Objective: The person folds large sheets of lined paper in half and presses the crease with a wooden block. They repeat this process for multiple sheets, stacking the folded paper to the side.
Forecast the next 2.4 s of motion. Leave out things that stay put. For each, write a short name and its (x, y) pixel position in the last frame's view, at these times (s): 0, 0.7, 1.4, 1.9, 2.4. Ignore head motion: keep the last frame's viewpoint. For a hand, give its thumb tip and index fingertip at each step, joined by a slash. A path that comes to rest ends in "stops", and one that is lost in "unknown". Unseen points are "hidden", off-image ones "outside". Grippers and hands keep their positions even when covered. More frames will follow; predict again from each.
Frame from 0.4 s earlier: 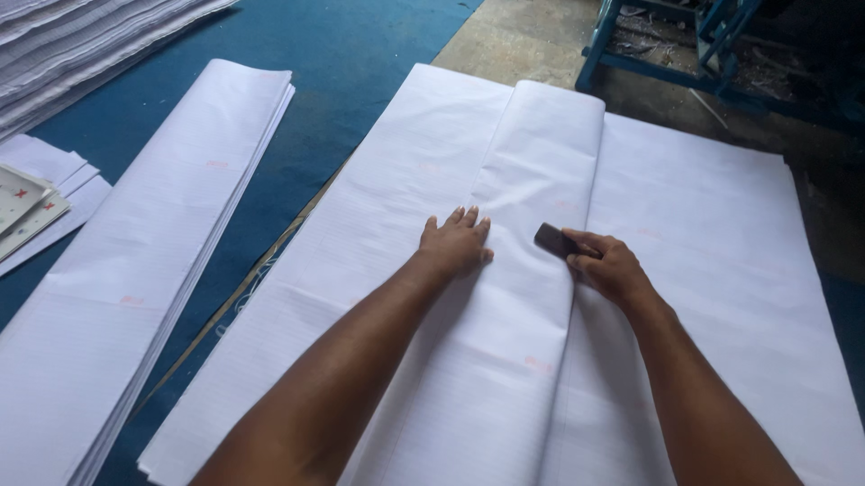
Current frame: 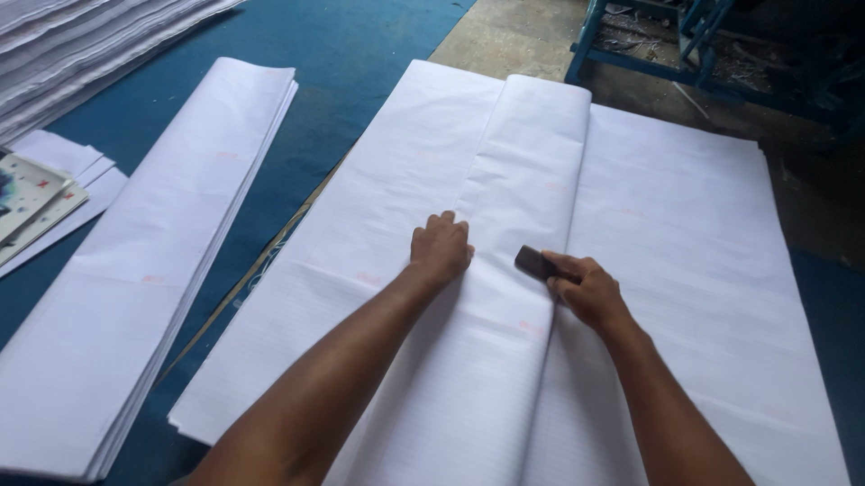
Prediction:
dark wooden block: (543, 267) (540, 270) (534, 326) (515, 379) (502, 423)
folded white lined paper sheets: (497, 270) (485, 283) (485, 301) stops
left hand: (472, 250)/(462, 231) (427, 306)/(407, 306) (427, 306)/(407, 300) stops
right hand: (551, 286)/(546, 256) (546, 290)/(545, 260) (539, 347)/(537, 314) (523, 403)/(518, 366) (514, 449)/(502, 411)

